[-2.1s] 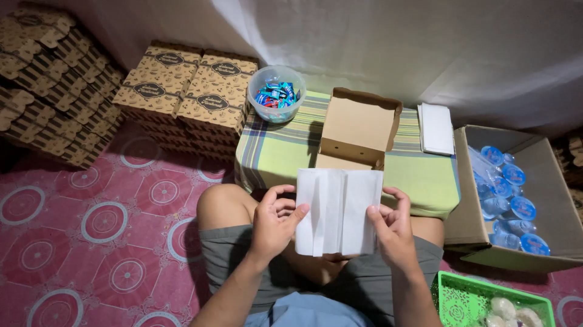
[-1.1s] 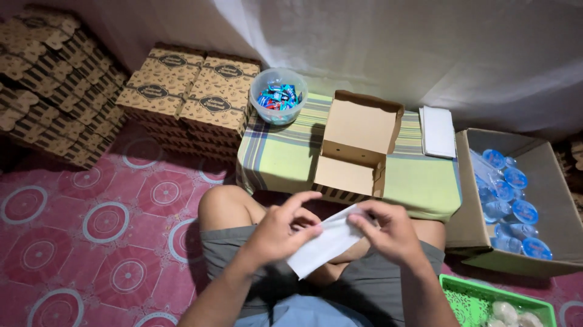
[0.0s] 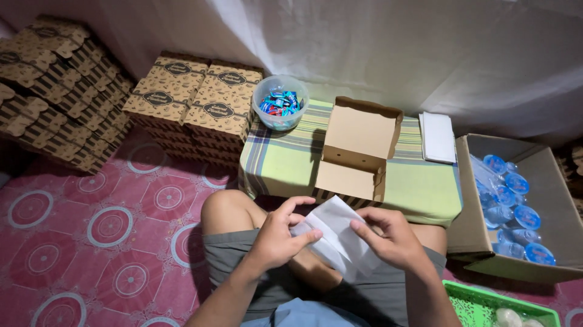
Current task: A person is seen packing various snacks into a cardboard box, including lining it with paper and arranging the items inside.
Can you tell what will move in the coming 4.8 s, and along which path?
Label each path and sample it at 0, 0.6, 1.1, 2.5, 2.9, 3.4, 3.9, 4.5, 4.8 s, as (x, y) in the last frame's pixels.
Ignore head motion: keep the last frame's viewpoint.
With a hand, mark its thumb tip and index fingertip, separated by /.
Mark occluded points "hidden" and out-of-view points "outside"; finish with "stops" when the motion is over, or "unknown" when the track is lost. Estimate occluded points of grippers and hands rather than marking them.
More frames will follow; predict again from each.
white paper liner: (339, 236) (340, 238) (339, 237) (335, 222) (337, 212) (337, 224) (338, 227) (334, 215) (332, 228)
left hand: (317, 236)/(313, 202) (320, 233)/(315, 201) (316, 234)/(314, 203) (311, 224)/(295, 175) (313, 220)/(307, 188) (329, 235)/(348, 209) (316, 205)/(309, 192) (324, 212)/(323, 210) (319, 216)/(325, 206)
right hand: (354, 226)/(348, 223) (350, 228)/(349, 222) (348, 224)/(347, 223) (379, 220)/(375, 221) (376, 200)/(372, 196) (352, 220)/(343, 206) (364, 221)/(370, 215) (353, 212)/(355, 201) (358, 232)/(344, 209)

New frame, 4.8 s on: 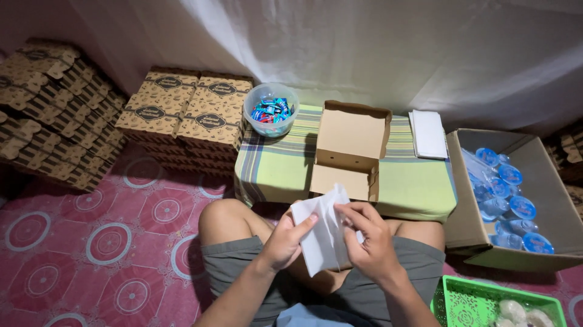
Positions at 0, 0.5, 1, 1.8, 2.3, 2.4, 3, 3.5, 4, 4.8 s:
left hand: (312, 219)/(318, 208) (319, 228)/(320, 209) (327, 230)/(319, 213) (325, 231)/(315, 209) (326, 230)/(313, 208) (327, 231)/(313, 210) (326, 227)/(315, 212) (316, 226)/(302, 207) (316, 227)/(300, 207) (312, 218)/(292, 206)
right hand: (351, 232)/(336, 210) (342, 219)/(356, 192) (353, 232)/(353, 200) (344, 223)/(360, 207) (359, 218)/(366, 196) (353, 222)/(365, 201) (348, 228)/(362, 205) (355, 227)/(366, 204) (352, 226)/(361, 208) (344, 235)/(345, 219)

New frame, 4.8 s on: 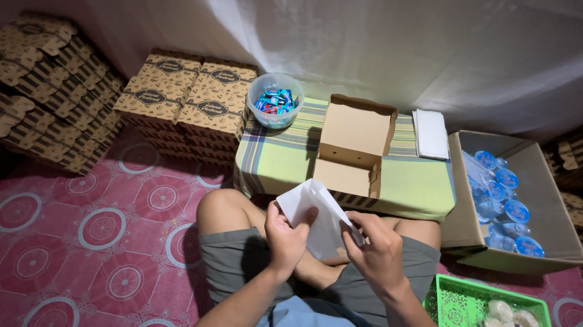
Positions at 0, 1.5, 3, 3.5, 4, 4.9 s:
white paper liner: (319, 218) (321, 227) (327, 219) (322, 217) (337, 207) (342, 184)
left hand: (315, 212)/(295, 199) (307, 215)/(303, 200) (308, 192)/(299, 177) (304, 191)/(296, 177) (319, 219)/(323, 206) (326, 205)/(308, 191)
right hand: (347, 231)/(349, 215) (333, 228)/(329, 224) (326, 254)/(346, 247) (333, 253)/(350, 228) (365, 215)/(368, 208) (372, 171)/(371, 170)

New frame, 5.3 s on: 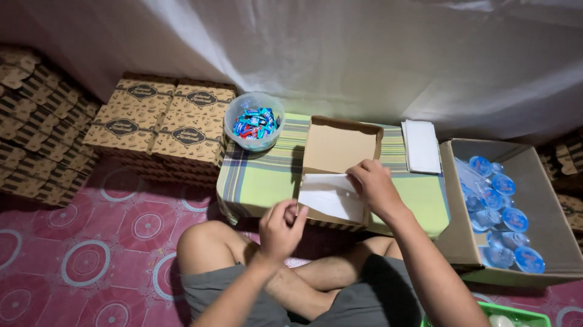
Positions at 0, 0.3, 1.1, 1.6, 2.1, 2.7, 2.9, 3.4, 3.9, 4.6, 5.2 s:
white paper liner: (331, 196) (332, 198) (340, 222) (331, 209) (335, 210) (335, 206) (335, 207) (336, 205) (338, 205) (333, 204) (333, 198)
left hand: (308, 208)/(297, 202) (318, 180)/(322, 177) (318, 178)/(316, 178) (317, 192)/(319, 174) (324, 182)/(328, 171) (328, 193)/(332, 169) (333, 180)/(336, 171) (335, 182)/(343, 168) (329, 186)/(334, 170) (325, 171)/(343, 157) (323, 168)/(343, 154)
right hand: (353, 180)/(347, 176) (350, 187)/(346, 181) (360, 185)/(355, 181) (357, 187)/(351, 185) (358, 187)/(351, 185) (358, 182)/(352, 178) (357, 181)/(352, 179) (352, 183)/(349, 176) (356, 182)/(350, 174) (347, 183)/(350, 162) (346, 187)/(351, 171)

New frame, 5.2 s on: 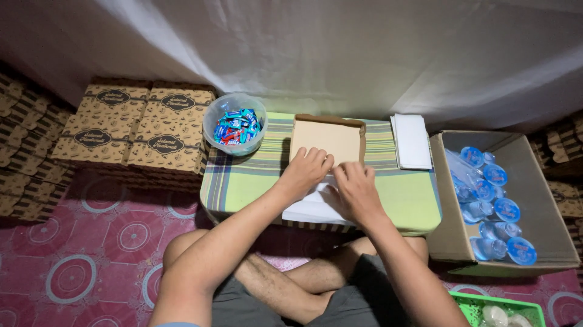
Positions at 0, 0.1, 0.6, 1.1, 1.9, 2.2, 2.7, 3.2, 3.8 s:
left hand: (308, 171)/(327, 156) (309, 175)/(328, 157) (316, 173)/(333, 154) (317, 181)/(339, 156) (306, 210)/(310, 203) (306, 194)/(312, 190) (308, 201)/(309, 203) (309, 199)/(310, 200) (315, 183)/(317, 181)
right hand: (332, 190)/(335, 174) (324, 210)/(327, 197) (325, 240)/(322, 230) (323, 237)/(321, 222) (328, 212)/(328, 208) (331, 207)/(330, 190) (328, 221)/(329, 211) (305, 247)/(327, 227) (313, 222)/(326, 212)

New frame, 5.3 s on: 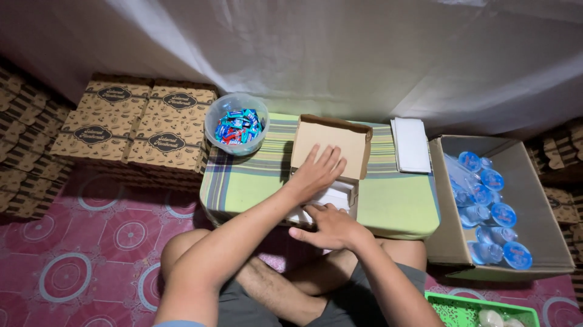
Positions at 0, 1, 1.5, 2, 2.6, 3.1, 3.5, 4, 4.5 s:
water cup with blue lid: (486, 253) (486, 253) (486, 253) (483, 252) (515, 229) (445, 221) (388, 212) (311, 197) (304, 203)
left hand: (334, 168)/(343, 157) (334, 165)/(346, 153) (294, 214)/(290, 192) (273, 236)/(267, 195) (275, 235)/(274, 197) (278, 235)/(276, 203) (296, 237)/(288, 207) (298, 237)/(287, 203) (293, 236)/(287, 203)
right hand: (289, 228)/(308, 212) (292, 249)/(315, 218) (370, 240)/(382, 219) (491, 245)/(500, 237) (524, 245)/(536, 234) (420, 227)/(436, 213) (387, 238)/(391, 201) (306, 207)/(328, 196) (306, 210)/(313, 192)

